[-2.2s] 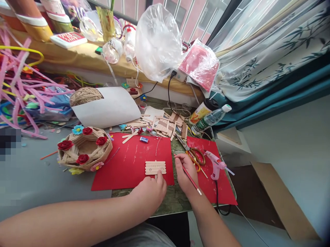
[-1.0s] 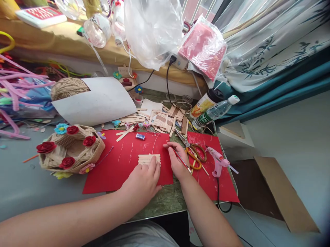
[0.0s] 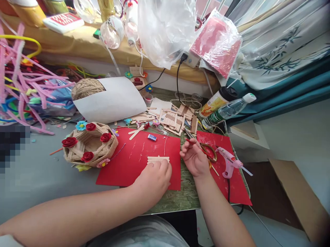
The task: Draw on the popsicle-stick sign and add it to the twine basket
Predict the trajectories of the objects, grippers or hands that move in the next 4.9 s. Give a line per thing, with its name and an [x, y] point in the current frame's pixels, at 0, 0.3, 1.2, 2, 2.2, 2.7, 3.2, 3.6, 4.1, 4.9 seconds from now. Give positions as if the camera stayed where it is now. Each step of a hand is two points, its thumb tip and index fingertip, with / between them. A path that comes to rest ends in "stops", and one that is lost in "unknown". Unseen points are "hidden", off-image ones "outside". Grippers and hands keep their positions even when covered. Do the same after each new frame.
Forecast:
red pencil: [200, 148] [196, 154] [193, 153] [195, 153] [196, 154] [197, 154] [220, 160] [224, 214] [209, 191] [207, 175]
popsicle-stick sign: [158, 162] [159, 162] [159, 162] [158, 162] [158, 162] [159, 162] [163, 162] [167, 169] [167, 169] [162, 163]
left hand: [170, 182]/[167, 169] [168, 182]/[165, 171] [166, 182]/[170, 165] [166, 183]/[169, 165] [166, 182]/[170, 166] [166, 182]/[170, 166] [177, 181]/[176, 169] [185, 230]/[197, 188] [185, 214]/[195, 187] [166, 189]/[169, 172]
right hand: [193, 144]/[189, 141] [181, 145]/[181, 144] [179, 145]/[179, 150] [181, 144]/[180, 151] [182, 145]/[181, 150] [184, 144]/[182, 149] [221, 152]/[211, 150] [207, 191]/[195, 182] [214, 187]/[195, 191] [200, 162]/[194, 158]

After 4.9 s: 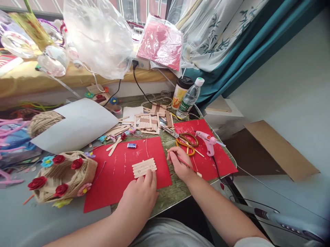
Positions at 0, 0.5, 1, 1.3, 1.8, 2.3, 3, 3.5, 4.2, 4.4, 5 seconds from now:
red pencil: [184, 163] [187, 159] [186, 156] [175, 153] [174, 154] [180, 150] [178, 148] [179, 146] [179, 147] [179, 148] [182, 147]
right hand: [174, 153]/[170, 152] [173, 148]/[171, 148] [169, 150]/[166, 150] [161, 149]/[161, 151] [159, 150]/[158, 152] [161, 150]/[162, 150] [163, 145]/[165, 150] [164, 144]/[166, 149] [165, 144]/[166, 149] [165, 144]/[166, 149] [168, 142]/[169, 146]

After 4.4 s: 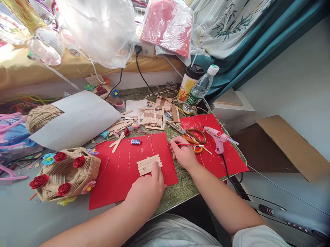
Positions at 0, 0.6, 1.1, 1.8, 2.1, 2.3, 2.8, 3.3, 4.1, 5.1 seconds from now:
red pencil: [187, 145] [190, 144] [177, 137] [177, 136] [177, 136] [180, 138] [182, 140] [183, 137] [173, 144] [172, 144]
right hand: [171, 141]/[172, 146] [175, 139]/[175, 143] [163, 136]/[164, 139] [163, 134]/[165, 140] [165, 133]/[166, 139] [167, 133]/[167, 138] [170, 135]/[171, 140] [172, 134]/[172, 140] [161, 139]/[163, 145] [160, 140]/[163, 146]

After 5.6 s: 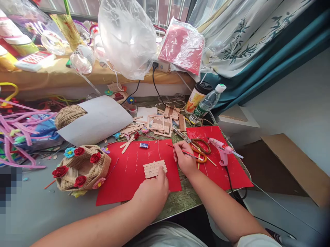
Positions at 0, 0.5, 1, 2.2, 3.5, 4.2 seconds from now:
red pencil: [186, 153] [203, 169] [194, 173] [184, 168] [182, 163] [180, 162]
right hand: [176, 144]/[174, 146] [191, 164]/[189, 164] [179, 166]/[176, 163] [165, 163]/[165, 163] [165, 159]/[166, 164] [164, 159]/[167, 165]

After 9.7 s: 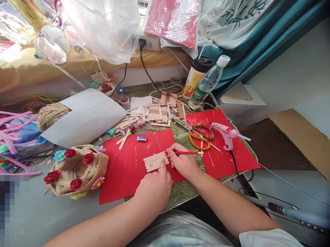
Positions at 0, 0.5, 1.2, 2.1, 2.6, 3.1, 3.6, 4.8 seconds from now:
red pencil: [185, 153] [184, 155] [180, 160] [175, 168] [176, 167] [173, 167] [176, 163] [184, 155]
small blue and white eraser: [142, 139] [142, 139] [164, 147] [163, 155] [164, 154] [161, 157] [162, 155] [170, 141]
left hand: [168, 183]/[165, 173] [167, 183]/[167, 174] [172, 182]/[169, 167] stops
right hand: [168, 149]/[170, 156] [168, 153]/[165, 153] [162, 149]/[159, 149] [163, 155]/[159, 156] [164, 156]/[159, 156] [163, 156]/[158, 157] [163, 154]/[159, 155] [172, 144]/[167, 140]

